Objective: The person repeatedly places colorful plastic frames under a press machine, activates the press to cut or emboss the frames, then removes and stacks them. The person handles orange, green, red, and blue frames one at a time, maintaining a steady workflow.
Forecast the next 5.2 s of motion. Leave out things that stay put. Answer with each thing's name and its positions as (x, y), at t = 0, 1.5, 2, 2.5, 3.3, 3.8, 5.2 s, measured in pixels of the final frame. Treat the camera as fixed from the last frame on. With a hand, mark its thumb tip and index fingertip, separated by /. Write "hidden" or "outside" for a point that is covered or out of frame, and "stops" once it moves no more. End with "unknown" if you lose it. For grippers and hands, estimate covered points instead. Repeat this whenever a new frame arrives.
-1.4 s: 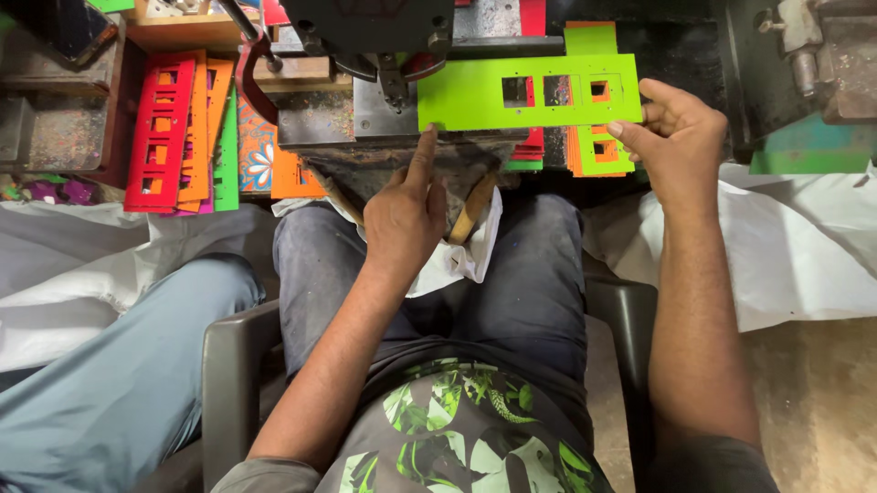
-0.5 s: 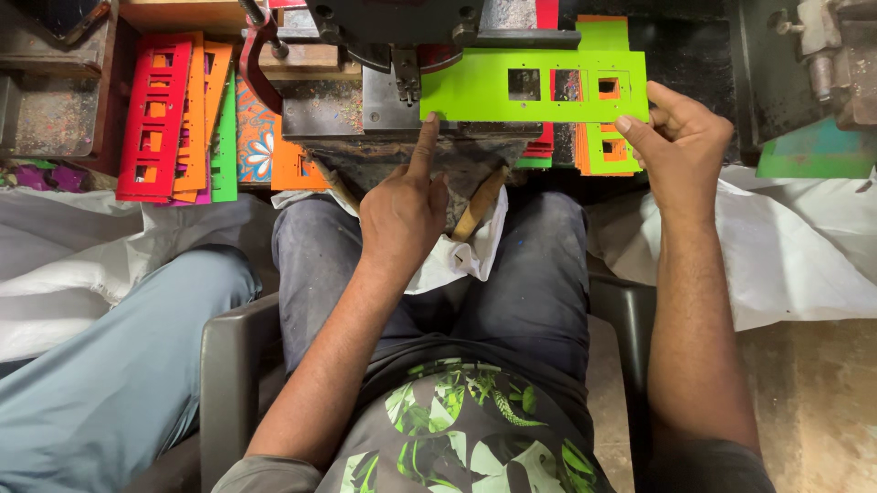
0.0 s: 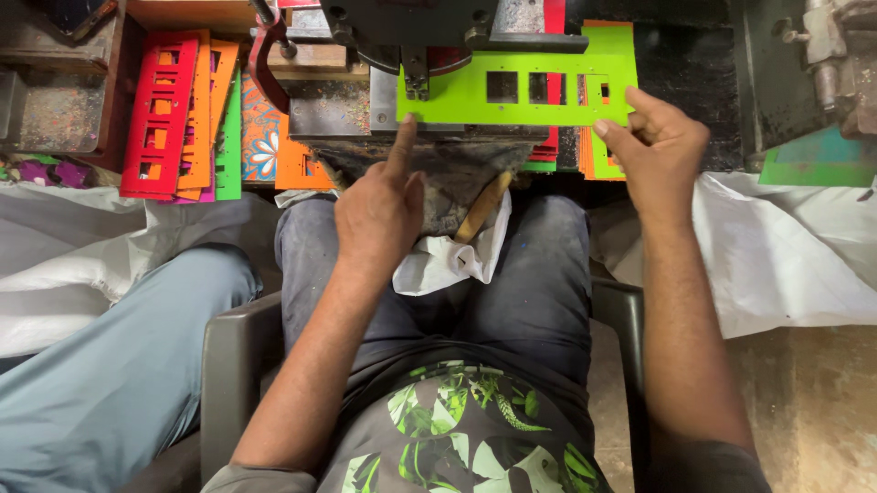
lime green plastic frame: (515, 89) (533, 94) (528, 107) (528, 110) (524, 103) (524, 98) (544, 72)
left hand: (419, 182)/(405, 116) (423, 179)/(419, 118) (421, 189)/(414, 127) (421, 192)/(415, 131) (420, 184)/(416, 125) (418, 176)/(415, 120) (409, 92)/(416, 125)
right hand: (601, 123)/(624, 86) (607, 125)/(631, 89) (607, 134)/(631, 99) (605, 135)/(629, 100) (600, 130)/(623, 95) (612, 111)/(617, 90) (635, 46)/(626, 69)

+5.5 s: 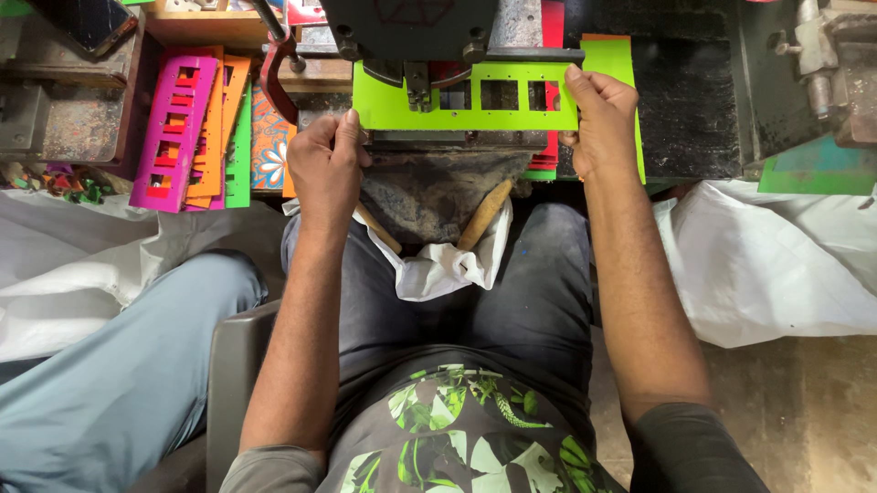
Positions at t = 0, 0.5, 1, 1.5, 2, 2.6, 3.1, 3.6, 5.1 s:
lime green plastic frame: (466, 96) (479, 102) (386, 257) (319, 160) (323, 171) (328, 184) stops
lime green plastic frame: (612, 82) (612, 82) (612, 82) (612, 82) (613, 116) (657, 111) (638, 198) (578, 128) (549, 107)
left hand: (351, 110)/(361, 142) (363, 117)/(371, 146) (304, 209)/(313, 225) (326, 150)/(290, 141) (324, 143)/(309, 124) (323, 194)/(318, 193) (542, 226)/(548, 204) (491, 138)/(504, 146) (480, 191)/(465, 126)
right hand: (571, 68)/(565, 89) (578, 82)/(570, 89) (468, 296)/(463, 299) (338, 210)/(330, 206) (620, 166)/(641, 162) (706, 137)/(709, 145) (737, 151)/(732, 154) (638, 153)/(645, 120) (611, 132)/(639, 90)

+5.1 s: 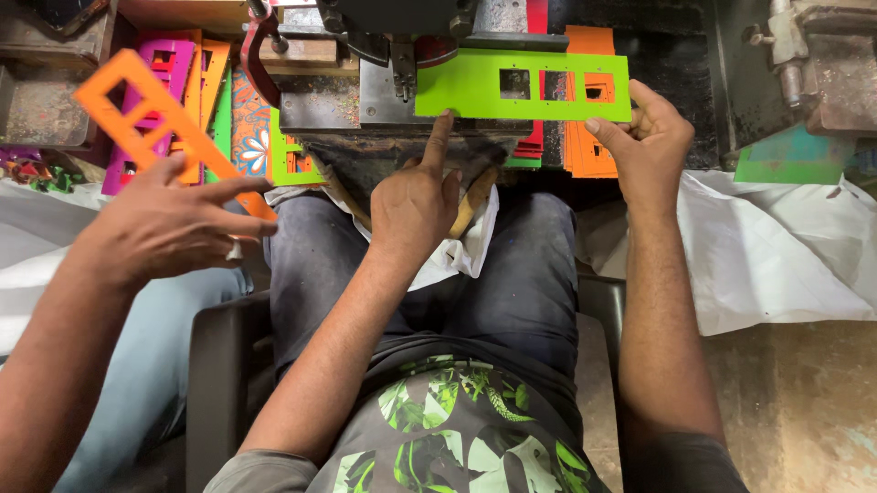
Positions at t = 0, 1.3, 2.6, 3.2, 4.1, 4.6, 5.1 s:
lime green plastic frame: (522, 85) (448, 98) (435, 114) stops
left hand: (457, 180)/(440, 111) (380, 179)/(366, 122) (359, 192)/(345, 135) (360, 198)/(345, 141) (363, 199)/(348, 142) (364, 196)/(349, 139) (367, 188)/(353, 135)
right hand: (589, 119)/(616, 75) (518, 128)/(535, 91) (499, 140)/(534, 98) (501, 145)/(537, 103) (502, 143)/(536, 102) (504, 143)/(538, 101) (508, 137)/(538, 96)

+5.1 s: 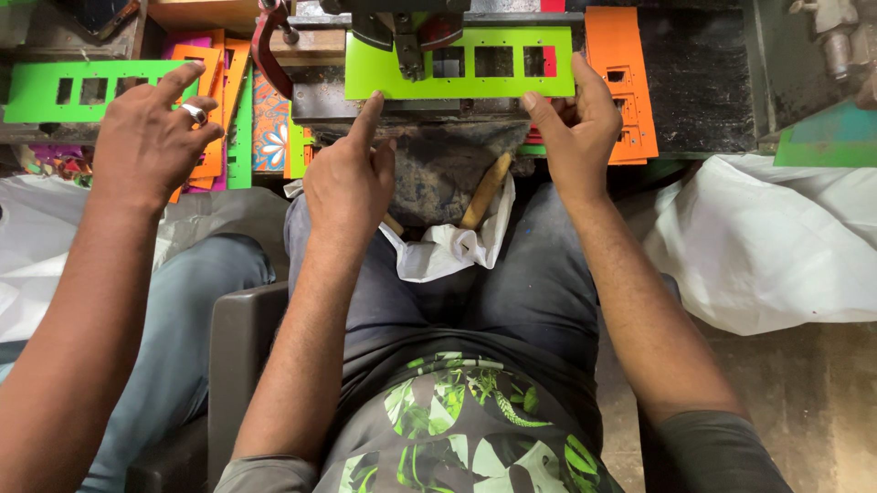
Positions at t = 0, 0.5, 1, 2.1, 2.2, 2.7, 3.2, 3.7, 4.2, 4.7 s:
lime green plastic frame: (459, 63) (457, 61) (458, 62) (351, 217) (334, 205) (308, 150) (313, 151) (304, 147) stops
orange plastic frame: (621, 82) (621, 82) (621, 82) (621, 82) (621, 82) (621, 80) (645, 78) (698, 60) (564, 82) (551, 69)
left hand: (390, 147)/(377, 92) (387, 143)/(375, 91) (389, 146)/(376, 94) (339, 217)/(342, 207) (316, 196)/(317, 180) (290, 95)/(289, 83) (303, 84)/(289, 80) (450, 217)/(450, 209) (479, 88)/(496, 100) (478, 162)/(443, 102)
right hand: (533, 95)/(565, 52) (569, 53)/(578, 36) (564, 41)/(572, 24) (430, 262)/(434, 244) (420, 265)/(419, 249) (639, 129)/(668, 121) (675, 121)/(686, 124) (827, 59)/(808, 62) (661, 112)/(675, 71) (632, 99)/(659, 61)

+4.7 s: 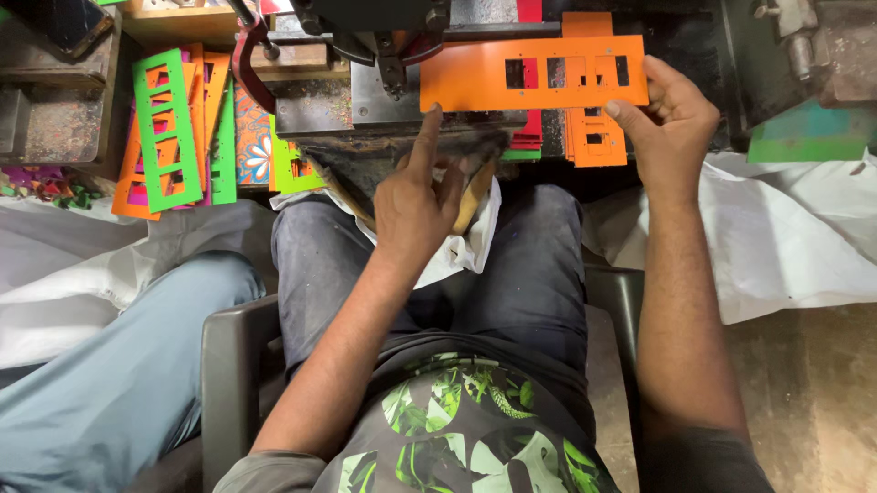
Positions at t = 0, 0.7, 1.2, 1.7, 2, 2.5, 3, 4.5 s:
orange plastic frame: (533, 74) (531, 75) (529, 75) (517, 73) (467, 76) (442, 78) (442, 77) (444, 70)
left hand: (466, 167)/(428, 109) (441, 168)/(425, 102) (440, 169)/(423, 101) (428, 168)/(413, 103) (383, 166)/(364, 104) (353, 164)/(339, 108) (364, 170)/(345, 107) (366, 162)/(346, 98)
right hand: (612, 102)/(636, 65) (610, 104)/(634, 65) (611, 101)/(637, 64) (600, 104)/(625, 66) (550, 107)/(578, 72) (524, 108)/(550, 72) (529, 108)/(556, 72) (534, 99)/(560, 67)

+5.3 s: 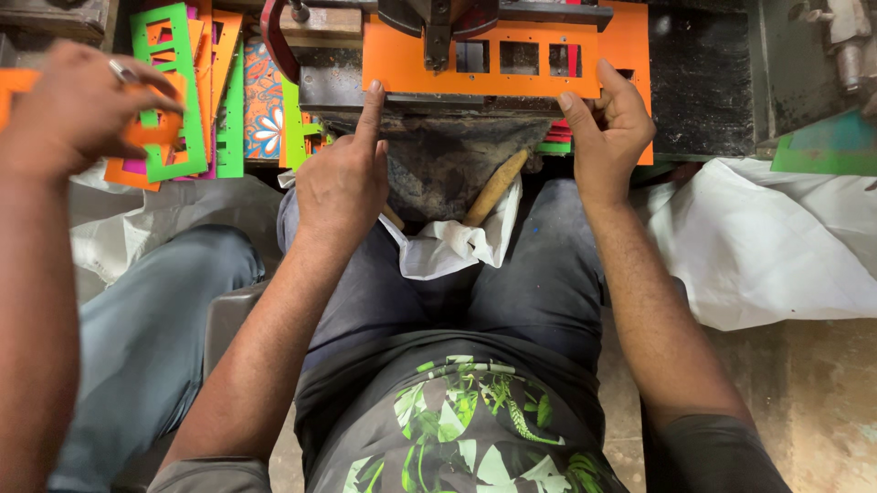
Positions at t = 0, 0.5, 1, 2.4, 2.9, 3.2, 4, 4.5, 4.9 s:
orange plastic frame: (481, 58) (483, 60) (488, 59) (495, 72) (458, 214) (365, 234) (321, 157) stops
orange plastic frame: (625, 79) (625, 79) (625, 79) (625, 79) (625, 79) (625, 79) (652, 96) (720, 96) (681, 118)
left hand: (383, 151)/(369, 81) (386, 152)/(373, 84) (385, 146)/(377, 86) (393, 140)/(383, 95) (393, 238)/(387, 226) (316, 245)/(340, 230) (303, 91)/(292, 77) (271, 90)/(253, 80) (494, 214)/(483, 178)
right hand: (567, 96)/(595, 63) (573, 96)/(597, 66) (609, 55)/(620, 45) (602, 47)/(611, 37) (571, 231)/(562, 211) (445, 259)/(438, 247) (646, 158)/(673, 175) (815, 99)/(806, 102) (797, 91)/(779, 108)

